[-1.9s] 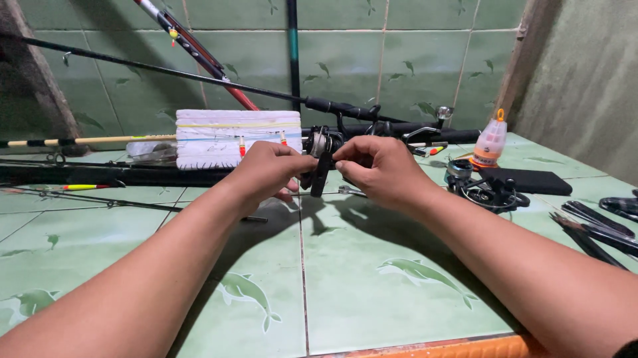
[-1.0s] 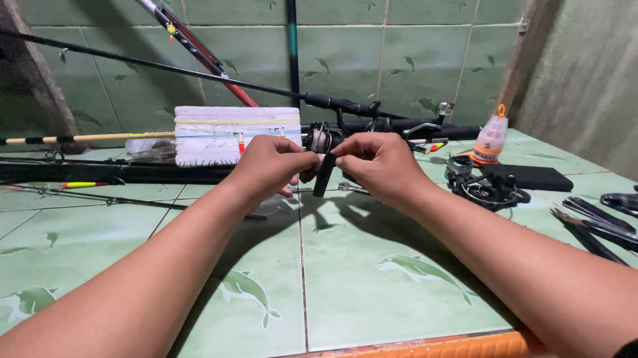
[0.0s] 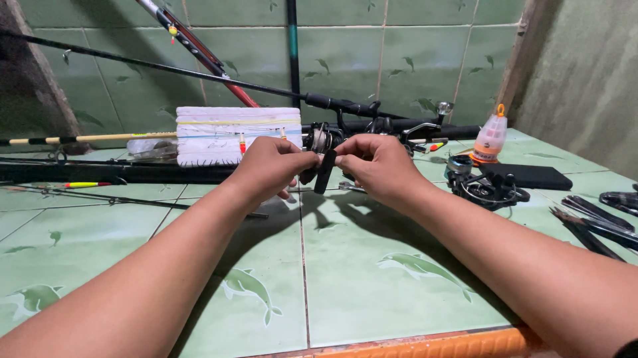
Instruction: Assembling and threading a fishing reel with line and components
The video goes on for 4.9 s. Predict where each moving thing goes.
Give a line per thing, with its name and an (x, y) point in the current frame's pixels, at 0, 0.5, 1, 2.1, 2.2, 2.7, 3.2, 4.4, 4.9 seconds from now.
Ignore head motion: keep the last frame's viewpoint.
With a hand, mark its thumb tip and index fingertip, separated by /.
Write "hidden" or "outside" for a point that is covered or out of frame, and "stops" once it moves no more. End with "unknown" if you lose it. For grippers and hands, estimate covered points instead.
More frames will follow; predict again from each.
black fishing reel body: (310, 172) (310, 173) (305, 169) (299, 167) (299, 166) (297, 193) (291, 200) stops
small dark ring bearing: hidden hidden hidden (326, 168) (326, 167) (341, 168) (331, 162) stops
left hand: (315, 162)/(308, 168) (315, 163)/(308, 170) (310, 162)/(304, 168) (321, 177)/(312, 158) (317, 178)/(309, 161) (306, 190)/(303, 175) (319, 163)/(326, 161) (325, 166)/(330, 172) (325, 160)/(330, 162)
right hand: (341, 162)/(333, 157) (343, 163)/(334, 155) (344, 169)/(337, 161) (332, 173)/(332, 164) (334, 172)/(333, 163) (339, 177)/(336, 165) (336, 173)/(335, 155) (338, 168)/(330, 148) (336, 169)/(327, 144)

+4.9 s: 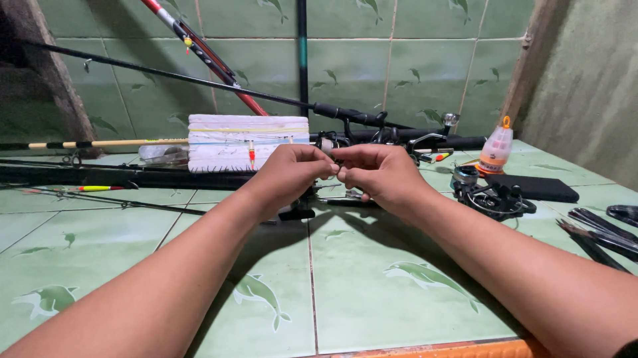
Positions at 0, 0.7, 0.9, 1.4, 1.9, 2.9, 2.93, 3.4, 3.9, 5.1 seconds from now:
small dark ring bearing: (339, 166) (341, 162) (341, 159) (344, 162) (343, 158) (344, 160) (344, 160) (344, 160) (432, 141) (493, 155)
left hand: (333, 168)/(338, 170) (331, 171)/(333, 171) (336, 163)/(338, 166) (334, 171)/(336, 170) (337, 163)/(338, 165) (331, 174)/(332, 183) (331, 173)/(331, 183) (335, 165)/(339, 170) (425, 147)/(426, 149) (453, 167)/(452, 168)
right hand: (344, 177)/(335, 152) (347, 168)/(344, 144) (347, 170)/(341, 145) (349, 164)/(345, 142) (346, 167)/(342, 144) (351, 177)/(336, 142) (351, 176)/(337, 139) (350, 165)/(346, 150) (447, 147)/(440, 134) (508, 163)/(499, 154)

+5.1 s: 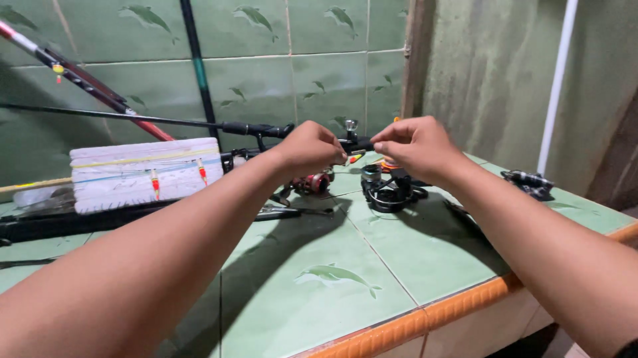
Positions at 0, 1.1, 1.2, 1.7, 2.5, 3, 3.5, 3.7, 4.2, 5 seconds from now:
black fishing reel body: hidden (209, 201) (210, 198) (215, 197) (206, 196) (211, 199) (202, 217) (207, 222) (196, 226) (196, 226)
small metal pinion gear shaft: hidden (230, 195) (231, 193) (236, 191) (239, 186) (238, 191) (257, 175) (255, 176) (251, 177) (248, 173)
left hand: (343, 160)/(344, 161) (227, 214)/(229, 194) (228, 208)/(232, 190) (236, 204)/(240, 189) (227, 205)/(231, 195) (231, 209)/(234, 197) (223, 212)/(223, 199) (231, 220)/(228, 200) (239, 183)/(240, 178) (235, 177)/(240, 177)
right hand: (381, 151)/(374, 145) (246, 197)/(243, 204) (246, 195)/(241, 201) (243, 193)/(237, 191) (253, 184)/(248, 182) (249, 189)/(246, 187) (267, 171)/(265, 172) (267, 173)/(263, 171) (261, 172)/(261, 173) (247, 185)/(248, 168)

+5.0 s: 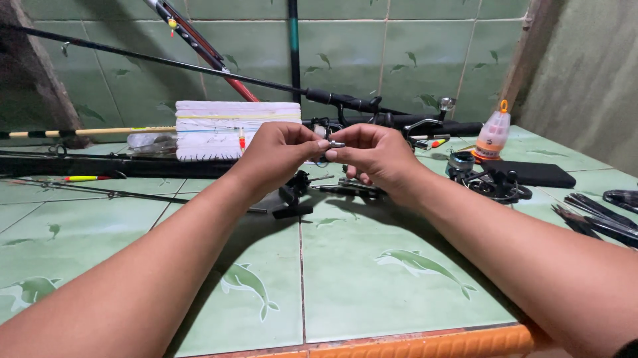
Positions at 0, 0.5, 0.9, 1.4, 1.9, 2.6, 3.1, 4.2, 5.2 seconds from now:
small metal pinion gear shaft: (335, 144) (331, 145) (335, 150) (348, 147) (339, 149) (441, 144) hidden hidden (346, 166)
small silver metal sleeve: (328, 144) (325, 144) (323, 149) (329, 199) (332, 200) hidden hidden (333, 204) (348, 170)
left hand: (322, 146)/(326, 147) (318, 144)/(321, 147) (308, 146)/(315, 146) (319, 194)/(324, 190) (334, 152)/(332, 157) (431, 141)/(427, 148) (490, 177)/(486, 181) (318, 156)/(318, 157) (326, 167)/(341, 166)
right hand: (332, 157)/(334, 138) (334, 154)/(338, 140) (339, 154)/(342, 138) (348, 157)/(350, 142) (339, 162)/(340, 146) (452, 152)/(445, 138) (520, 203)/(510, 189) (349, 204)/(349, 203) (357, 171)/(351, 160)

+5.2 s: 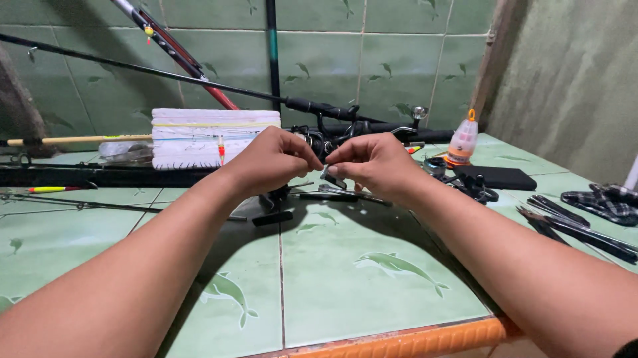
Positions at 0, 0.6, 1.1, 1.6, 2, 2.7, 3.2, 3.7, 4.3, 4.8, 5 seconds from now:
black fishing reel body: (274, 197) (274, 197) (274, 197) (274, 197) (274, 197) (275, 173) (270, 167) (275, 163) (277, 161) (259, 152) (255, 150)
small black-handled screwdriver: (321, 195) (321, 195) (321, 195) (321, 195) (321, 195) (321, 195) (321, 195) (321, 195) (321, 195) (321, 195) (308, 202)
small metal pinion gear shaft: (323, 167) hidden hidden hidden (285, 169) (296, 168) (297, 164) (300, 161) (303, 160) hidden hidden
small silver metal sleeve: (326, 171) (457, 163) (454, 184) hidden hidden hidden hidden hidden hidden hidden hidden
left hand: (303, 169)/(319, 168) (395, 167)/(403, 165) (441, 192)/(445, 192) (346, 153)/(351, 149) (270, 166)/(276, 162) (281, 183)/(283, 171) (279, 178)/(281, 162) (287, 180)/(291, 151) (279, 177)/(285, 151) (269, 163)/(267, 139) (273, 152)/(268, 138)
right hand: (334, 172)/(328, 161) (464, 160)/(458, 151) (468, 188)/(463, 181) (392, 151)/(387, 148) (310, 180)/(311, 191) (312, 164)/(307, 171) (314, 162)/(308, 171) (313, 158)/(308, 167) (316, 159)/(312, 168) (321, 191)/(318, 189) (318, 201)/(317, 200)

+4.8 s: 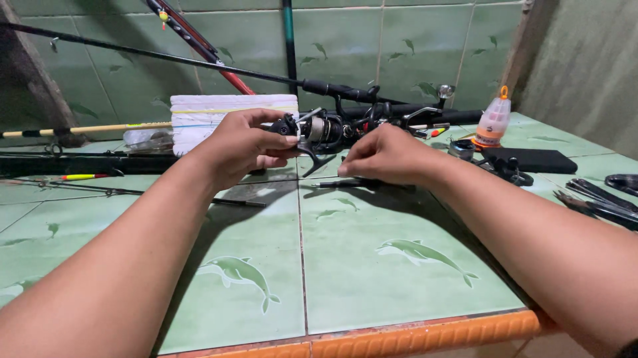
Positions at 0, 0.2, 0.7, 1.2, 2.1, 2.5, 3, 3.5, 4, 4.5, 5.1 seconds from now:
black fishing reel body: (283, 130) (279, 128) (289, 133) (293, 131) (297, 130) (298, 133) (297, 125) (299, 126) (306, 128) (309, 128) (312, 126)
small black-handled screwdriver: (340, 184) (336, 182) (332, 140) (332, 133) (331, 131) (332, 132) (332, 131) (332, 134) (343, 142) (336, 137) (345, 140)
left hand: (294, 142)/(291, 118) (297, 130)/(291, 117) (294, 136)/(292, 122) (294, 142)/(298, 115) (277, 94)/(298, 120) (291, 111)/(299, 119) (309, 136)/(303, 115) (310, 138)/(303, 113) (314, 147)/(314, 109) (316, 145)/(315, 109) (320, 142)/(317, 108)
right hand: (347, 172)/(344, 170) (345, 183)/(343, 182) (342, 141)/(340, 146) (342, 134)/(337, 139) (345, 133)/(338, 138) (345, 133)/(338, 136) (346, 132)/(336, 138) (345, 138)/(337, 141) (342, 133)/(334, 153) (339, 131)/(337, 153) (347, 129)/(342, 150)

